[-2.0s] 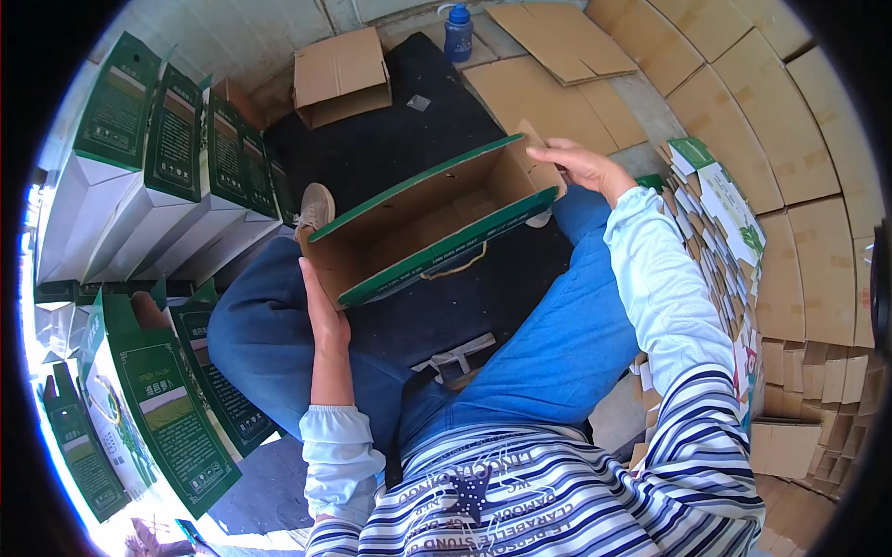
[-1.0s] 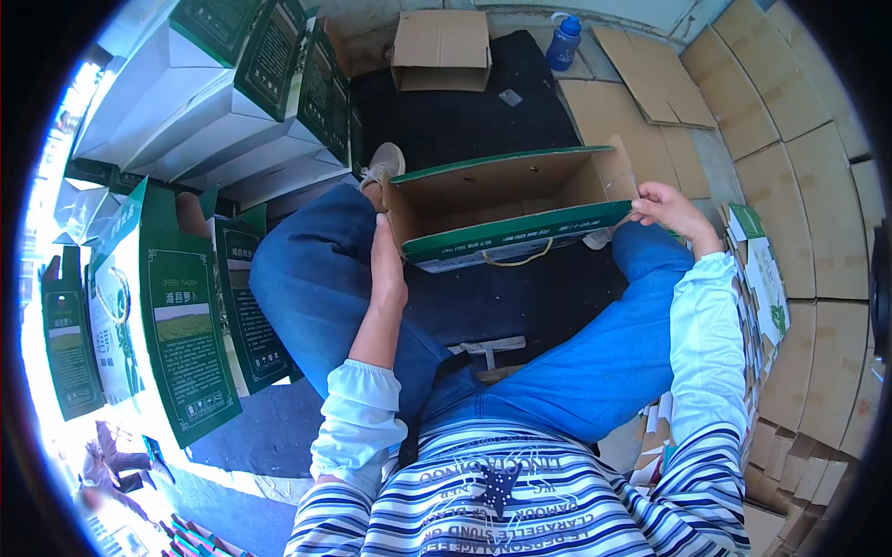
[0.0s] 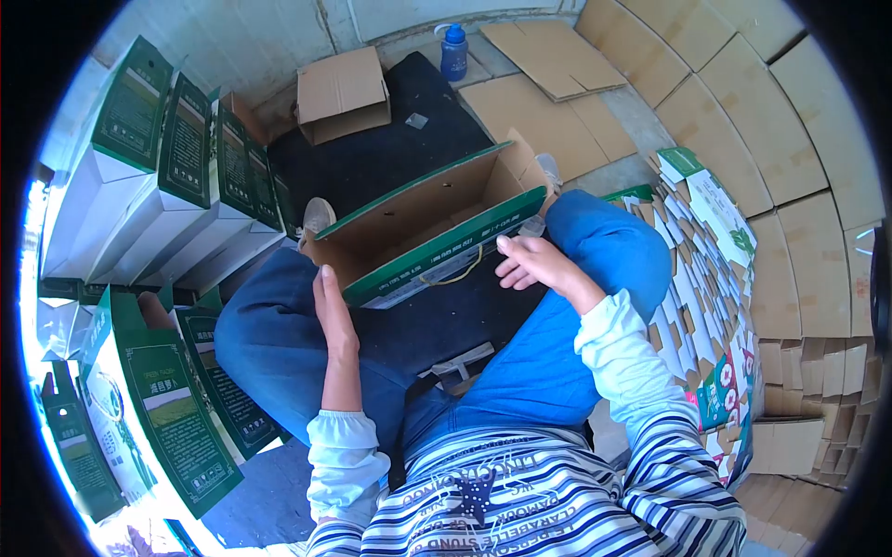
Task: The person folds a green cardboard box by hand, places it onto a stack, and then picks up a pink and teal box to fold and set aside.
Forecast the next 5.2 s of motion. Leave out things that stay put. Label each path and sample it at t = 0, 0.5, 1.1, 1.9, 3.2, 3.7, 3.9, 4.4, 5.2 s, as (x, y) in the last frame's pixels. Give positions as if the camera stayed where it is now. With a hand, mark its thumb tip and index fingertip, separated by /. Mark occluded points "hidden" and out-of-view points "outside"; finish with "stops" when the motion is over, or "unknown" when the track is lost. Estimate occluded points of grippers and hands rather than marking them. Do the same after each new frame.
green and white cardboard box with rope handle: (429, 227) (480, 241) (461, 260) (443, 243) (461, 243) (792, 206) (818, 371) (723, 475) (694, 456)
left hand: (323, 269)/(328, 264) (415, 339)/(421, 339) (414, 288)/(406, 272) (412, 287)/(400, 275) (437, 288)/(414, 242) (771, 368)/(810, 272) (677, 349)/(700, 278) (504, 316)/(500, 276) (509, 318)/(504, 281)
right hand: (502, 237)/(501, 253) (524, 209)/(557, 208) (509, 237)/(521, 196) (439, 227)/(463, 191) (513, 301)/(515, 282) (781, 352)/(790, 344) (788, 472)/(794, 467) (705, 519)/(705, 519) (710, 511)/(712, 511)

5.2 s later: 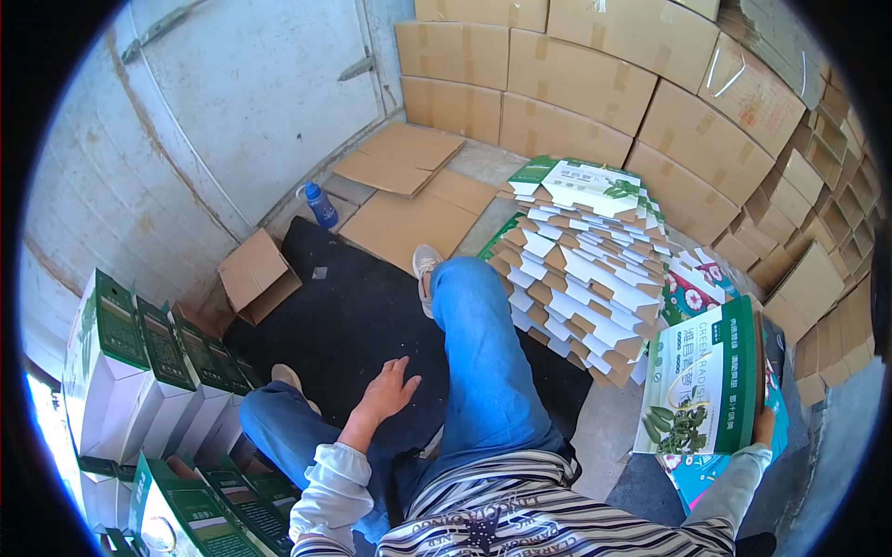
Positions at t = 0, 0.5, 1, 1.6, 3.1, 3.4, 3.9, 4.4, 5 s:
green and white cardboard box with rope handle: (704, 383) (698, 380) (693, 377) (690, 395) (750, 372) (734, 228) (396, 232) (359, 350) (368, 329)
left hand: (417, 379)/(404, 357) (418, 380)/(407, 359) (420, 382)/(409, 364) (420, 384)/(409, 366) (410, 385)/(398, 367) (402, 385)/(388, 366) (354, 384)/(314, 359) (353, 385)/(324, 373) (351, 357)/(336, 351)
right hand: (757, 410)/(761, 408) (751, 372)/(761, 365) (735, 298)/(748, 297) (745, 334)/(744, 325) (805, 321)/(820, 306) (838, 206)/(841, 191) (413, 88)/(419, 84) (311, 313)/(314, 284) (383, 292)/(367, 270)

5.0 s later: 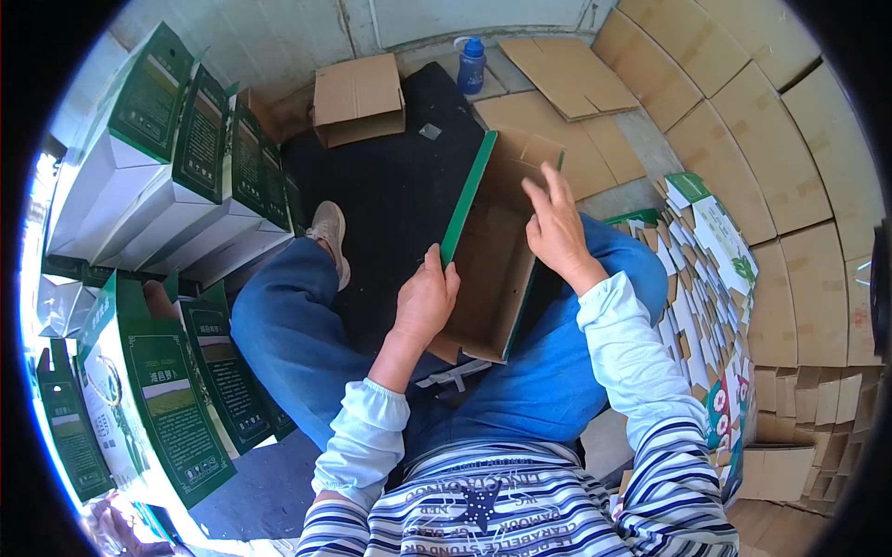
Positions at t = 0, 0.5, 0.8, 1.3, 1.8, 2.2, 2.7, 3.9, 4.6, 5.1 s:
green and white cardboard box with rope handle: (491, 248) (488, 240) (493, 240) (473, 252) (450, 253) (452, 261) (459, 252) (453, 251) stops
left hand: (451, 267)/(433, 247) (426, 247)/(426, 262) (436, 252)/(431, 260) (409, 254)/(406, 248) (343, 284)/(334, 281) (441, 333)/(407, 307) (409, 312)/(381, 279) (425, 324)/(396, 283) (371, 296)/(338, 290) (356, 254)/(335, 255)
right hand: (533, 218)/(532, 182) (543, 210)/(553, 186) (544, 208)/(563, 176) (533, 227)/(562, 183) (538, 195)/(558, 159) (527, 206)/(544, 212) (520, 224)/(535, 196) (520, 227)/(528, 208) (526, 186)/(543, 184) (527, 176)/(533, 174)

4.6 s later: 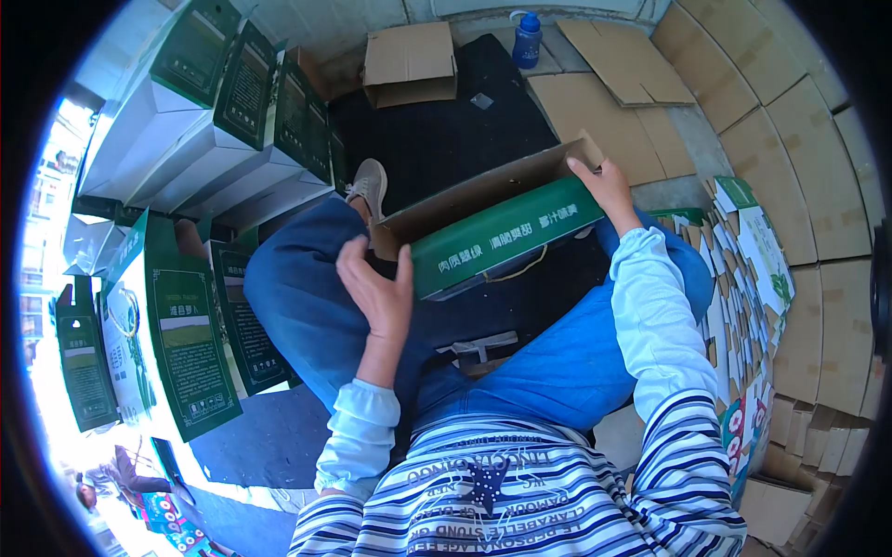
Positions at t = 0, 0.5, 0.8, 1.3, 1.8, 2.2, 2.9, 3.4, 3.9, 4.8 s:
green and white cardboard box with rope handle: (488, 223) (491, 221) (494, 224) (504, 224) (505, 224) (495, 226) (494, 224) (501, 224) (513, 218) outside
left hand: (402, 250)/(369, 239) (393, 207)/(371, 207) (407, 206)/(381, 203) (422, 208)/(384, 198) (432, 227)/(399, 193) (386, 233)/(362, 209) (413, 243)/(408, 234) (407, 246)/(403, 233) (417, 249)/(413, 236) (355, 336)/(243, 266)
right hand: (573, 160)/(591, 162) (575, 151)/(582, 150) (580, 151)/(586, 161) (577, 162)/(587, 155) (568, 174)/(596, 160) (569, 179)/(584, 168) (567, 194)/(588, 188) (449, 305)/(449, 262) (419, 276)/(422, 251) unknown

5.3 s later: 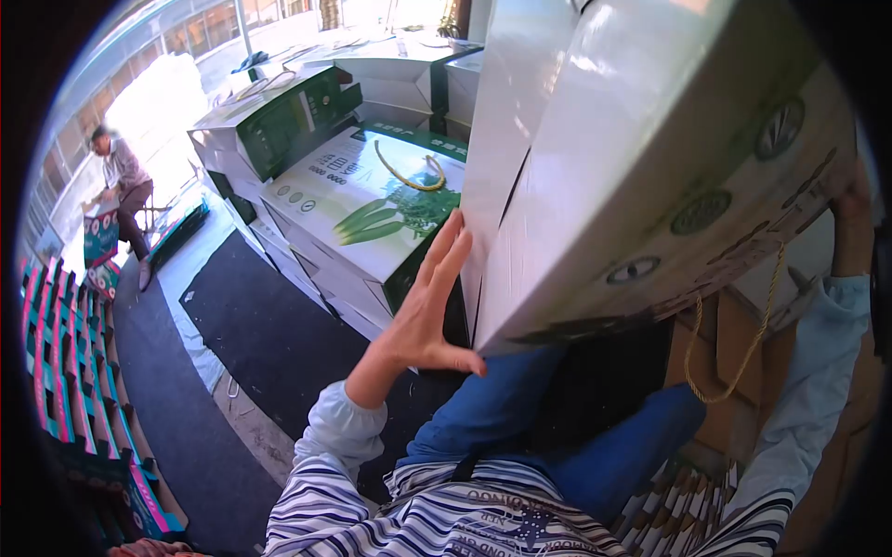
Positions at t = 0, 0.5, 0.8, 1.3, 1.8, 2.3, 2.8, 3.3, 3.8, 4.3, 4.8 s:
green and white cardboard box with rope handle: (655, 181) (398, 194) (423, 179) (370, 145) (374, 135) (464, 179) stops
green and white cardboard box with rope handle: (733, 527) (733, 527) (733, 527) (733, 527) (733, 527) (733, 527) (733, 527) (733, 527) (733, 527) (731, 534) (759, 503)
left hand: (489, 374)/(465, 236) (307, 222)/(255, 195) (307, 163)/(276, 145) (393, 228)/(358, 176) (387, 178)/(357, 150) (503, 239)/(501, 197) (597, 358)/(608, 332) (598, 437)/(614, 421) (577, 434)/(588, 420) (568, 438)/(576, 425) (576, 435)/(585, 422)
right hand: (816, 119)/(802, 97) (406, 16)/(414, 9) (557, 140)/(575, 118) (479, 100)/(508, 93) (604, 229)/(593, 214) (661, 301)/(651, 290) (718, 429)/(723, 420) (648, 544)/(648, 542) outside outside (760, 533)/(761, 530)

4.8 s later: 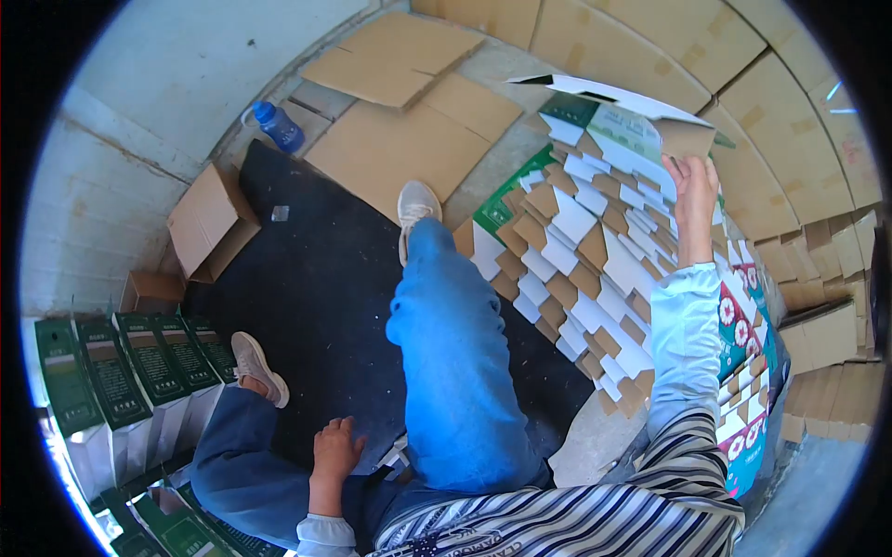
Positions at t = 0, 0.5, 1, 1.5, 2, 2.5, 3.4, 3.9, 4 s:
green and white cardboard box with rope handle: (620, 109) (315, 140) (295, 360) (307, 333) (309, 310) (299, 323) (305, 322) (312, 316) (312, 317)
left hand: (364, 440)/(351, 420) (217, 448)/(158, 429) (235, 461)/(245, 439) (236, 406)/(258, 402) (242, 387)/(248, 376) (261, 429)/(232, 401) (313, 436)/(261, 400) (326, 436)/(270, 403) (326, 436)/(271, 402)
right hand: (689, 157)/(685, 150) (601, 4)/outside (204, 191)/(207, 198) (205, 340)/(231, 241) (303, 312)/(308, 289) (283, 322)/(276, 302) (266, 300)/(268, 265) (296, 304)/(298, 275) (296, 309)/(296, 279)

